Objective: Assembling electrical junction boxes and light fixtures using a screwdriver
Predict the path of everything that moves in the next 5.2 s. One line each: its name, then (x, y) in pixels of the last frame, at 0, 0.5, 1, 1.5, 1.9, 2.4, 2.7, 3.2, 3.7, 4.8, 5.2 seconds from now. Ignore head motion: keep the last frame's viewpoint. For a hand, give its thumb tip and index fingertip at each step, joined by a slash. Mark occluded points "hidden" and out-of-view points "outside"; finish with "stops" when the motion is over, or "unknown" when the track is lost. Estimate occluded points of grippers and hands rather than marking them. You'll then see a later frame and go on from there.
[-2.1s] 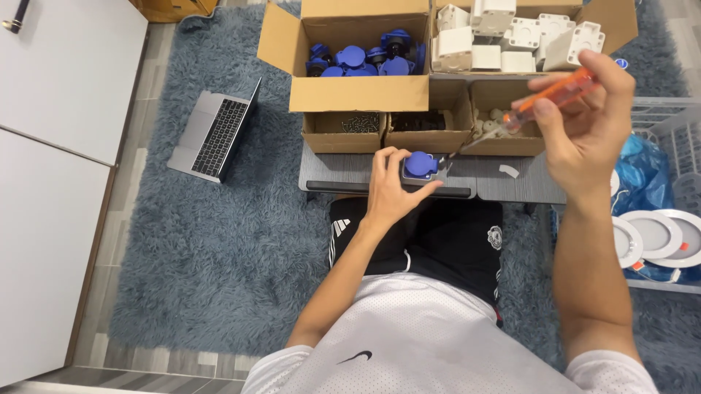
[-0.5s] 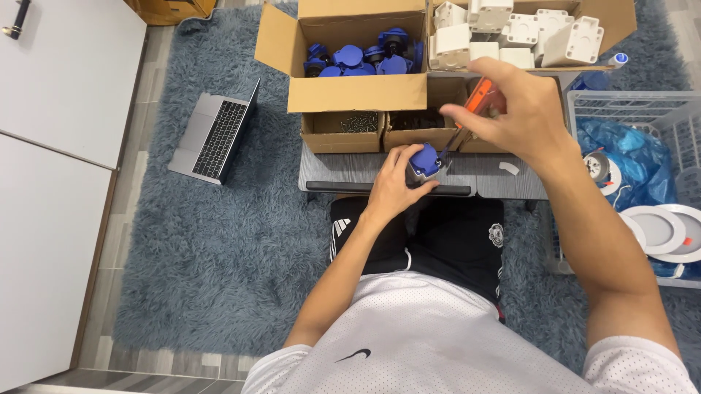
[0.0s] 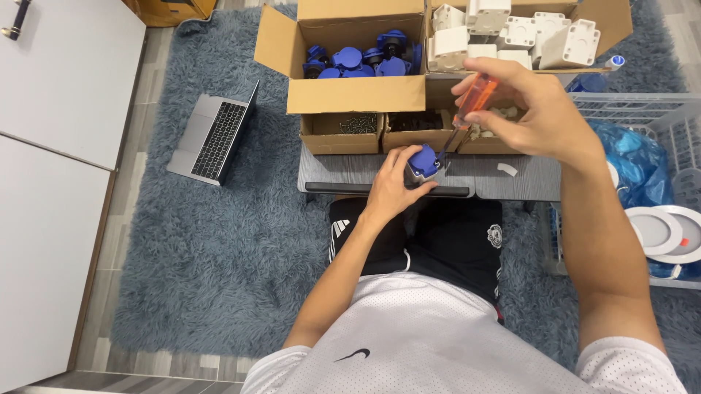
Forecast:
right hand: (472, 118)/(463, 64) (457, 115)/(463, 67) (455, 122)/(466, 75) (465, 122)/(461, 75) (455, 124)/(463, 78) (468, 126)/(459, 76) (459, 126)/(459, 77) (454, 122)/(460, 74) (457, 123)/(459, 77) (445, 117)/(461, 81) (472, 124)/(453, 87)

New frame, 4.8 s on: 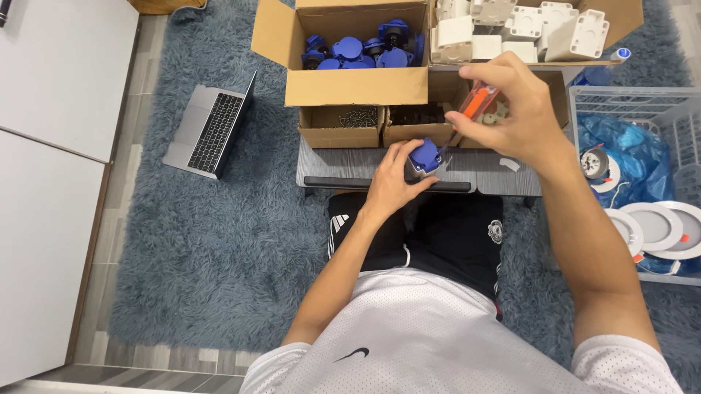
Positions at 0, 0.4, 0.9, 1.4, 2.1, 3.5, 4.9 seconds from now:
orange-handled screwdriver: (467, 114) (463, 117) (464, 113) (458, 118) (474, 103) (405, 125) (488, 141)
left hand: (436, 180)/(421, 142) (435, 181)/(421, 143) (436, 180)/(422, 143) (435, 181)/(422, 143) (434, 182)/(421, 143) (430, 179)/(418, 145) (426, 173)/(403, 153)
right hand: (447, 111)/(465, 72) (476, 118)/(457, 78) (448, 132)/(467, 74) (459, 128)/(460, 75) (474, 93)/(501, 56) (404, 129)/(423, 119) (536, 144)/(556, 141)

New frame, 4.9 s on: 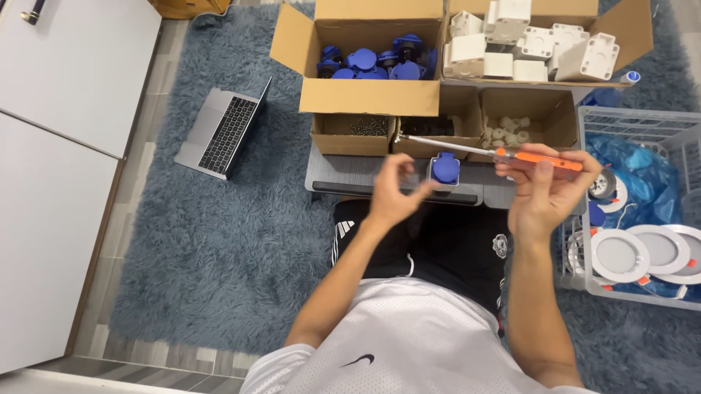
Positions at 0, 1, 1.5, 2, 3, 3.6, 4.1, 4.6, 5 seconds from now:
orange-handled screwdriver: (498, 154) (500, 182) (516, 178) (538, 155) (506, 141) stops
small dark screw: (402, 137) (403, 172) (420, 186) (466, 181) (459, 179) hidden hidden hidden hidden
left hand: (435, 183)/(413, 163) (401, 177)/(396, 170) (420, 193)/(416, 189) (450, 192)/(458, 168) (445, 189)/(455, 167) stops
right hand: (546, 159)/(565, 158) (551, 185)/(567, 181) (570, 173)/(592, 159) (564, 134)/(600, 107) (510, 148)/(526, 94) (506, 140)/(510, 91) (497, 139)/(516, 85) (481, 134)/(533, 100) (513, 146)/(520, 90)

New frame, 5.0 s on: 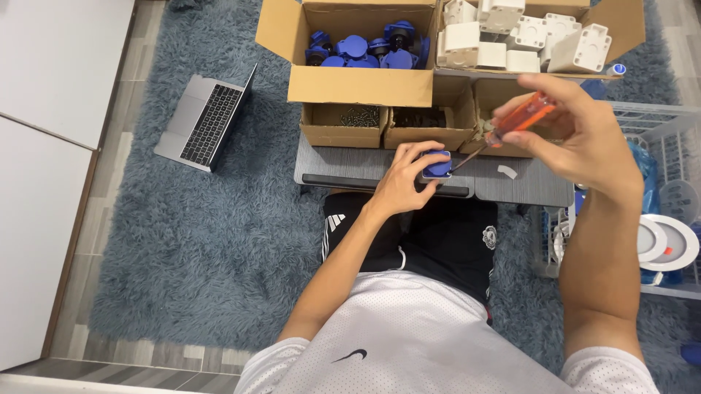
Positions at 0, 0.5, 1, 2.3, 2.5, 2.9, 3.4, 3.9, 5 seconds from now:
right hand: (511, 138)/(521, 80) (485, 111)/(527, 88) (511, 137)/(521, 83) (479, 122)/(516, 88) (506, 124)/(523, 69) (495, 139)/(519, 84) (492, 137)/(514, 91) (494, 139)/(516, 93) (515, 144)/(514, 99)

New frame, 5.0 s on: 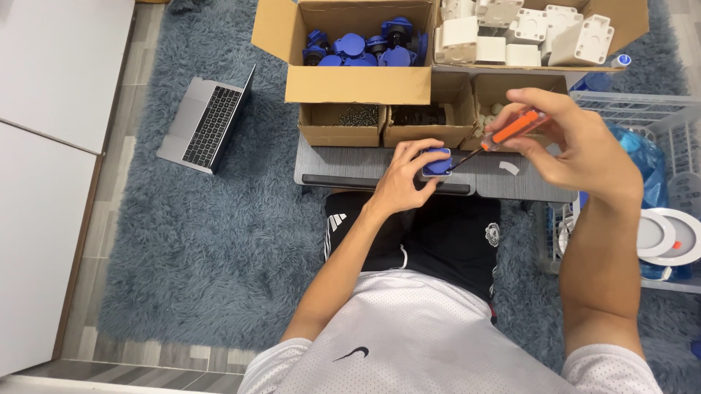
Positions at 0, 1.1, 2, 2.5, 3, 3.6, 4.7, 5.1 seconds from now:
orange-handled screwdriver: (496, 138) (486, 134) (502, 130) (422, 121) (389, 113) (419, 118) (488, 195) (487, 205)
small dark screw: hidden hidden hidden hidden hidden (360, 104) (395, 184) (406, 206)
left hand: (438, 178)/(448, 156) (438, 177)/(449, 157) (436, 174)/(446, 151) (439, 176)/(443, 153) (435, 179)/(439, 147) (431, 175)/(432, 154) (391, 187)/(399, 174) (394, 215)/(402, 202)
right hand: (514, 139)/(511, 94) (480, 150)/(497, 99) (500, 120)/(564, 78) (425, 125)/(455, 110) (379, 118)/(390, 107) (426, 127)/(450, 119) (530, 200)/(554, 193) (522, 205)/(548, 186)

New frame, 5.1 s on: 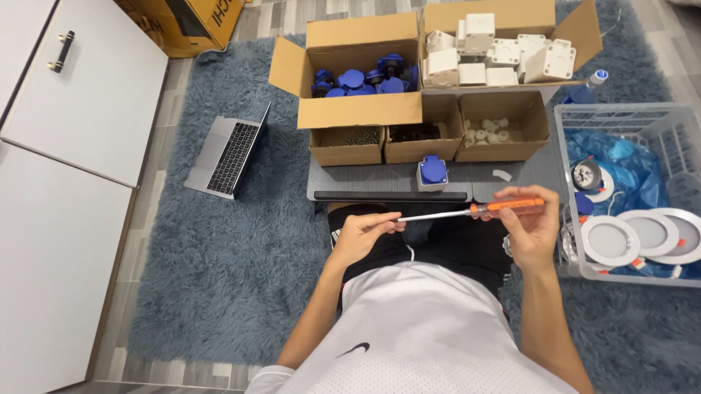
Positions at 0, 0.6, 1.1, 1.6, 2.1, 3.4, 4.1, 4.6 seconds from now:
orange-handled screwdriver: (474, 210) (485, 213) (496, 199) (514, 164) (499, 143) (484, 143) (485, 144) (473, 149)
small dark screw: (402, 215) (418, 245) (436, 225) (452, 188) hidden hidden hidden hidden
left hand: (394, 225)/(400, 213) (417, 189)/(428, 175) (428, 192)/(440, 178) (448, 188)/(437, 167) (439, 194)/(433, 167) stops
right hand: (504, 207)/(526, 189) (506, 203)/(538, 167) (518, 193)/(546, 161) (532, 158)/(569, 126) (506, 137)/(534, 103) (481, 141)/(489, 102) (466, 138)/(494, 107) (487, 156)/(470, 113)

